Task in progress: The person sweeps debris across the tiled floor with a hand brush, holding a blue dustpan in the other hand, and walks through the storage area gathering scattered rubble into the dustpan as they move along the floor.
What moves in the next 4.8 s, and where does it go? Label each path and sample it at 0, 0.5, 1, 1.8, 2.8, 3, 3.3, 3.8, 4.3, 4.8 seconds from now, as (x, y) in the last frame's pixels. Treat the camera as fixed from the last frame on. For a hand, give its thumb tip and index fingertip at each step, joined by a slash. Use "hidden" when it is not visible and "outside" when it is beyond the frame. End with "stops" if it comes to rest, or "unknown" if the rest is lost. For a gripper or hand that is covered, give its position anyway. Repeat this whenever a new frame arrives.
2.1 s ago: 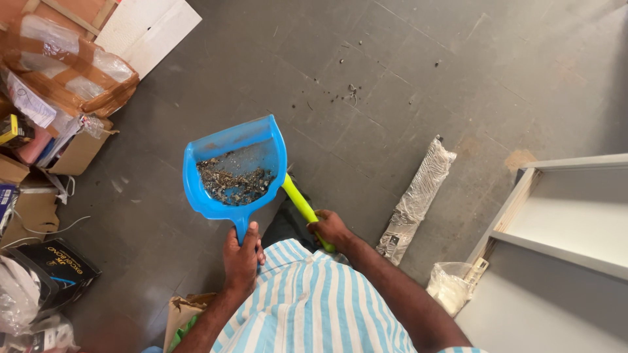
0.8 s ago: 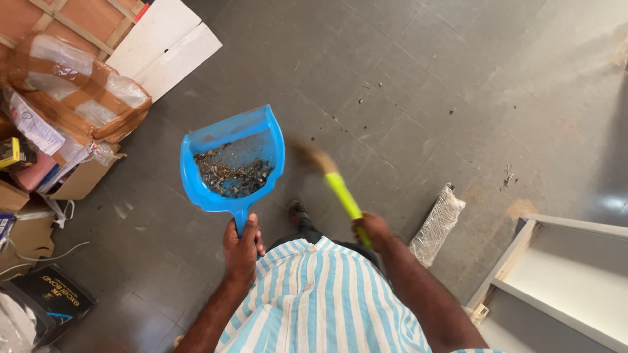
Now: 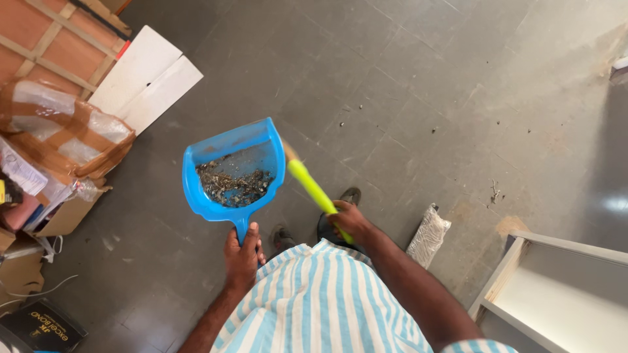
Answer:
blue plastic dustpan: (234, 174) (279, 141) (293, 116) (287, 22) outside outside outside outside outside outside
straw hand broom with neon green handle: (299, 173) (441, 160) (367, 108) (476, 90) (418, 68) (460, 61) (407, 15) (518, 40) (511, 14) (569, 48)
left hand: (254, 222)/(254, 232) (295, 193)/(292, 204) (311, 169)/(309, 181) (297, 74)/(292, 88) (290, 34)/(286, 49) (304, 27)/(299, 40) outside/(346, 9) outside outside outside
right hand: (325, 216)/(330, 201) (424, 179)/(425, 180) (380, 165)/(380, 160) (454, 110)/(454, 114) (411, 96)/(410, 101) (438, 86)/(440, 89) (409, 52)/(409, 54) (496, 61)/(495, 67) (499, 55)/(493, 61) (543, 71)/(540, 76)

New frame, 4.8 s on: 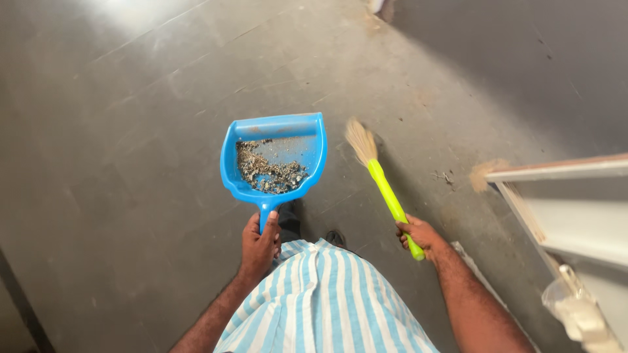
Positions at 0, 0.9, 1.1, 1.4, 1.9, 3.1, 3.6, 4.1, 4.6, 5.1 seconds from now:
blue plastic dustpan: (273, 162) (330, 117) (352, 119) (361, 118) (405, 129) (397, 130) (399, 126) (374, 136) (350, 143) (323, 177)
straw hand broom with neon green handle: (378, 175) (399, 199) (403, 260) (386, 255) (462, 224) (482, 223) (460, 230) (478, 144) (410, 188) (409, 147)
left hand: (273, 215)/(276, 222) (297, 151)/(291, 163) (315, 151)/(306, 162) (328, 153)/(320, 164) (370, 163)/(360, 172) (377, 172)/(370, 184) (378, 172)/(373, 184) (365, 186)/(363, 196) (347, 198)/(348, 206) (330, 231)/(334, 239)
right hand: (394, 222)/(392, 215) (365, 268)/(380, 268) (353, 302)/(365, 309) (369, 274)/(359, 290) (421, 258)/(426, 263) (471, 253)/(470, 256) (443, 248)/(442, 254) (460, 193)/(466, 188) (424, 217)/(420, 215) (426, 201)/(432, 183)

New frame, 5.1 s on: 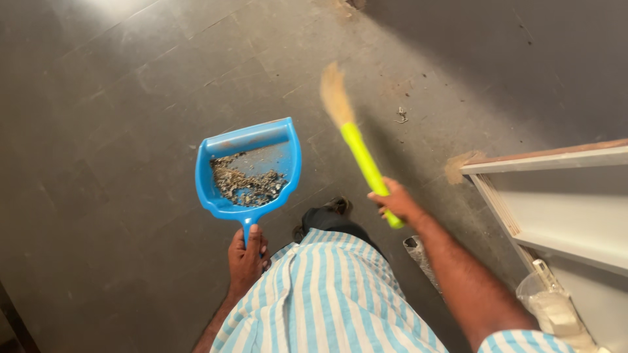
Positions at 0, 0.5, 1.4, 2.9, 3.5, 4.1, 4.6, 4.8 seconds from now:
blue plastic dustpan: (248, 173) (236, 203) (245, 113) outside (336, 7) (391, 34) (408, 1) outside
straw hand broom with neon green handle: (354, 140) (324, 185) (295, 98) (373, 31) (405, 137) (470, 141) (465, 79) (509, 53)
left hand: (254, 228)/(261, 235) (249, 254)/(258, 261) (269, 158)/(278, 167) (221, 35)/(224, 50) (320, 52)/(316, 64) (375, 79)/(367, 91) (391, 44)/(385, 56) (419, 12)/(407, 25)
right hand: (369, 195)/(379, 177) (341, 204)/(340, 201) (312, 124)/(312, 125) (361, 63)/(366, 64) (412, 161)/(409, 164) (440, 189)/(442, 190) (456, 102)/(456, 106) (477, 89)/(478, 94)

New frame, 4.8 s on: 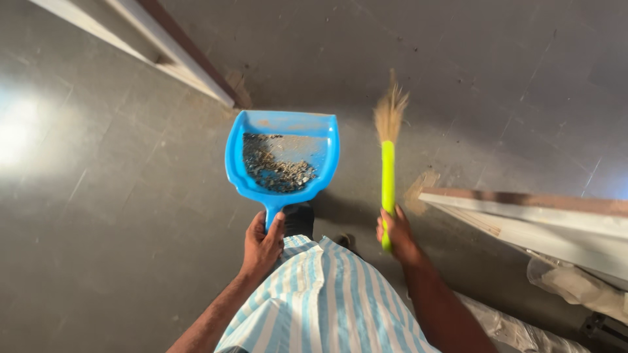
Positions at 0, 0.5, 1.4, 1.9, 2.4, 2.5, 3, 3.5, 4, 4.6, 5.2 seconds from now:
blue plastic dustpan: (283, 160) (281, 95) (307, 66) (375, 48) (345, 67) (343, 64) (336, 79) (335, 69) (366, 55) outside outside
straw hand broom with neon green handle: (389, 157) (356, 184) (421, 154) (510, 153) (458, 65) (472, 48) (417, 106) (510, 48) (489, 64) (470, 95) (557, 76)
left hand: (282, 216)/(280, 227) (269, 149)/(264, 161) (294, 119)/(290, 129) (366, 106)/(358, 121) (356, 124)/(355, 138) (358, 122)/(357, 135) (360, 134)/(361, 141) (363, 124)/(365, 132) (383, 109)/(382, 123) (406, 4)/(399, 24) outside
right hand: (379, 206)/(383, 207) (354, 204)/(354, 209) (407, 183)/(409, 188) (469, 167)/(475, 170) (449, 106)/(454, 103) (459, 98)/(466, 89) (411, 125)/(414, 126) (483, 108)/(490, 105) (482, 94)/(483, 96) (460, 106)/(458, 110) (509, 122)/(528, 135)

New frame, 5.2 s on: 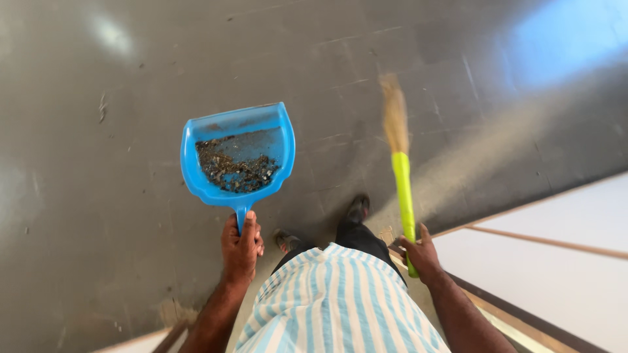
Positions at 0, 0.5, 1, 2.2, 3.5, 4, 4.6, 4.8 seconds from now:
blue plastic dustpan: (237, 158) (285, 136) (382, 77) (460, 43) (440, 109) (375, 120) (345, 171) (344, 170)
straw hand broom with neon green handle: (400, 168) (417, 209) (476, 157) (563, 187) (500, 64) (421, 50) (341, 60) (353, 14)
left hand: (250, 214)/(252, 224) (297, 189)/(298, 199) (382, 130)/(376, 144) (442, 81)/(430, 93) (477, 142)/(478, 153) (420, 145)/(421, 153) (399, 171)/(401, 173) (400, 163)/(404, 164)
right hand: (401, 239)/(421, 226) (411, 229)/(408, 229) (462, 204)/(468, 201) (520, 208)/(524, 212) (521, 106)/(521, 97) (458, 75)/(451, 63) (387, 66)/(376, 58) (387, 40)/(386, 39)

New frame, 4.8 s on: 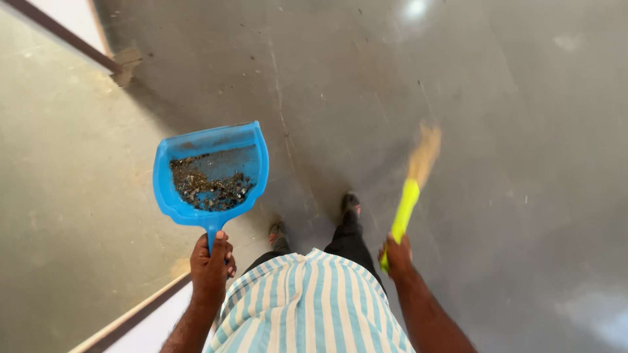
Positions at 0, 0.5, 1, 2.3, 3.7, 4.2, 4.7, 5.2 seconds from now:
blue plastic dustpan: (211, 176) (268, 190) (249, 278) (262, 248) (202, 202) (195, 176) (168, 159) (88, 131)
straw hand broom with neon green handle: (410, 193) (367, 158) (328, 205) (315, 126) (289, 113) (329, 57) (214, 91) (183, 57)
left hand: (219, 234)/(226, 243) (296, 239)/(302, 242) (303, 304)/(312, 302) (313, 272)/(322, 271) (256, 224)/(269, 229) (248, 201)/(262, 208) (221, 183)/(234, 190) (135, 160)/(152, 171)
right hand: (388, 232)/(392, 232) (406, 210)/(405, 190) (369, 206)/(363, 200) (341, 144)/(346, 145) (356, 121)/(346, 109) (360, 77)/(360, 78) (273, 111)/(269, 101) (220, 92)/(224, 80)

